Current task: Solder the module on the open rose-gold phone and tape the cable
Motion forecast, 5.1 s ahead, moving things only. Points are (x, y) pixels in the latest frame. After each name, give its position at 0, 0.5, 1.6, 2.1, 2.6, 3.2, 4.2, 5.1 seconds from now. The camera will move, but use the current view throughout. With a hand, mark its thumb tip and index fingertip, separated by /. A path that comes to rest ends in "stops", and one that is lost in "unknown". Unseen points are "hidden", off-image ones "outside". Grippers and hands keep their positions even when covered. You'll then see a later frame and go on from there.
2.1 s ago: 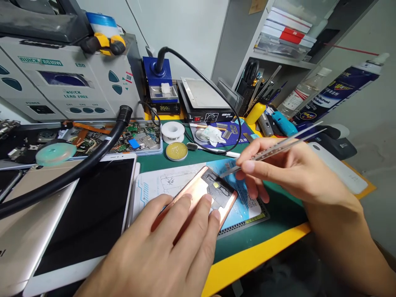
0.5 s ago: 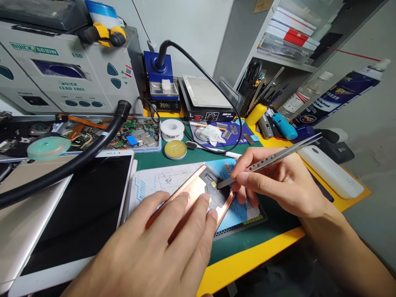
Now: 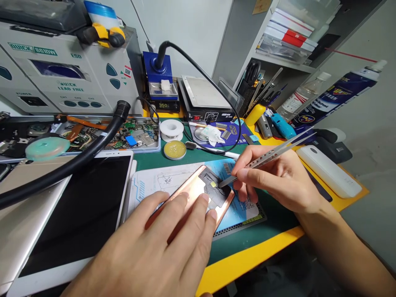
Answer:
rose-gold phone screen panel with flex cable: (190, 200) (189, 199) (150, 213) (151, 213) (150, 213) (151, 212) stops
perforated metal tweezers: (266, 158) (261, 150) (252, 152) (248, 153) (248, 153) (248, 153) (246, 151) (247, 150)
left hand: (214, 289)/(212, 213) (215, 284)/(212, 212) (201, 268)/(207, 228) (202, 265)/(205, 219) (199, 257)/(208, 222) (201, 252)/(208, 223) (199, 254)/(209, 215) (199, 248)/(209, 213)
right hand: (229, 181)/(239, 177) (229, 164)/(236, 173) (220, 172)/(236, 181) (213, 175)/(229, 185) (213, 175)/(228, 188) (213, 176)/(228, 187) (210, 165)/(228, 182) (210, 162)/(231, 179)

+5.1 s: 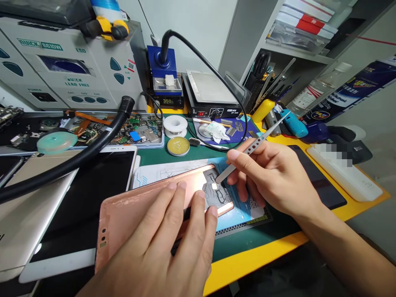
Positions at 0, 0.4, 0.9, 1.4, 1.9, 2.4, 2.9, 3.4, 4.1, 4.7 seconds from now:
left hand: (200, 245)/(211, 211) (201, 250)/(212, 212) (202, 243)/(212, 210) (202, 245)/(211, 213) (204, 246)/(215, 214) (205, 247)/(216, 215) (202, 253)/(213, 212) (199, 244)/(212, 212) (200, 246)/(213, 212) (201, 251)/(212, 212)
right hand: (213, 159)/(235, 177) (213, 164)/(234, 179) (216, 163)/(234, 180) (216, 162)/(233, 182) (218, 161)/(238, 176) (214, 163)/(232, 184) (215, 170)/(235, 187) (214, 166)/(234, 186) (214, 170)/(236, 190) (213, 174)/(231, 188)

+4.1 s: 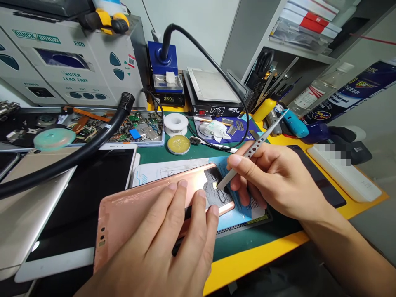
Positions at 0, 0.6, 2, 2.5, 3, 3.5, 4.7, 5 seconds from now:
perforated metal tweezers: (253, 149) (254, 150) (265, 233) (265, 238) (266, 241) (265, 239) (261, 235) (260, 234)
left hand: (200, 245)/(213, 211) (201, 250)/(212, 211) (202, 245)/(210, 213) (211, 256)/(213, 209) (207, 250)/(213, 208) (207, 252)/(212, 209) stops
right hand: (216, 169)/(237, 189) (214, 173)/(233, 188) (231, 211)/(220, 204) (226, 213)/(220, 209) (227, 215)/(218, 211) (229, 215)/(216, 212) (230, 209)/(215, 204) (230, 210)/(216, 205)

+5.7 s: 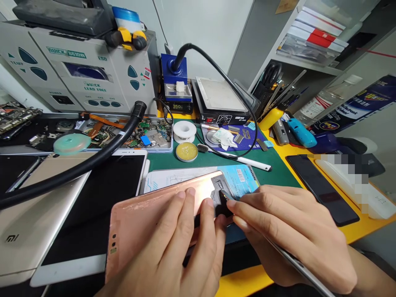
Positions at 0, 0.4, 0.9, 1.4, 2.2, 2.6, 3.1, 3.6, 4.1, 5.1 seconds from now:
perforated metal tweezers: (276, 247) (277, 246) (278, 252) (289, 246) (276, 250) (277, 250) (274, 248) (290, 247) (279, 249) (279, 247)
right hand: (242, 216)/(230, 213) (243, 217)/(228, 214) (244, 217)/(228, 212) (248, 211)/(233, 209) (246, 215)/(228, 214) (242, 215)/(227, 212) (242, 216)/(225, 211) (251, 214)/(236, 212) (244, 214)/(230, 213) (242, 212)/(228, 211)

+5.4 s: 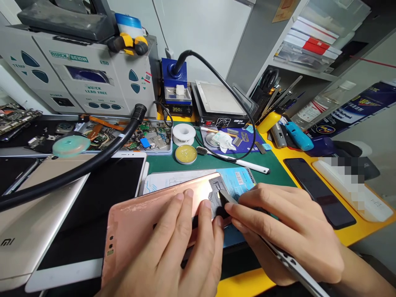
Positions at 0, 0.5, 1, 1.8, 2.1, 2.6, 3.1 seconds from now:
rose-gold phone screen panel with flex cable: (162, 215) (162, 216) (162, 216) (164, 215) (177, 211) (208, 204) (203, 205)
perforated metal tweezers: (276, 250) (278, 250) (275, 251) (303, 151) (256, 152) (253, 146) (281, 156)
left hand: (211, 262)/(218, 219) (212, 263)/(218, 220) (211, 266)/(219, 220) (214, 279)/(218, 224) (218, 281)/(223, 225) (225, 226)/(226, 193) (246, 190)/(234, 164)
right hand: (241, 215)/(227, 214) (242, 216)/(229, 216) (241, 220)/(225, 217) (269, 144)/(257, 161) (242, 142)/(232, 150) (244, 141)/(229, 139) (255, 161)/(232, 151)

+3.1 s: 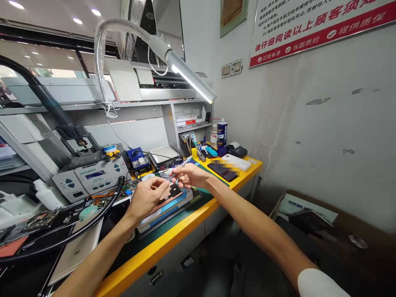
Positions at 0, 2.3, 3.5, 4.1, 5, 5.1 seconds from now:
rose-gold phone screen panel with flex cable: (161, 199) (143, 162) (146, 177) stops
perforated metal tweezers: (182, 166) (173, 153) (166, 175) stops
right hand: (170, 171)/(166, 173) (163, 163)/(170, 169) (156, 188)/(174, 185) (155, 183)/(170, 187) (156, 186)/(166, 187) (156, 189)/(168, 186)

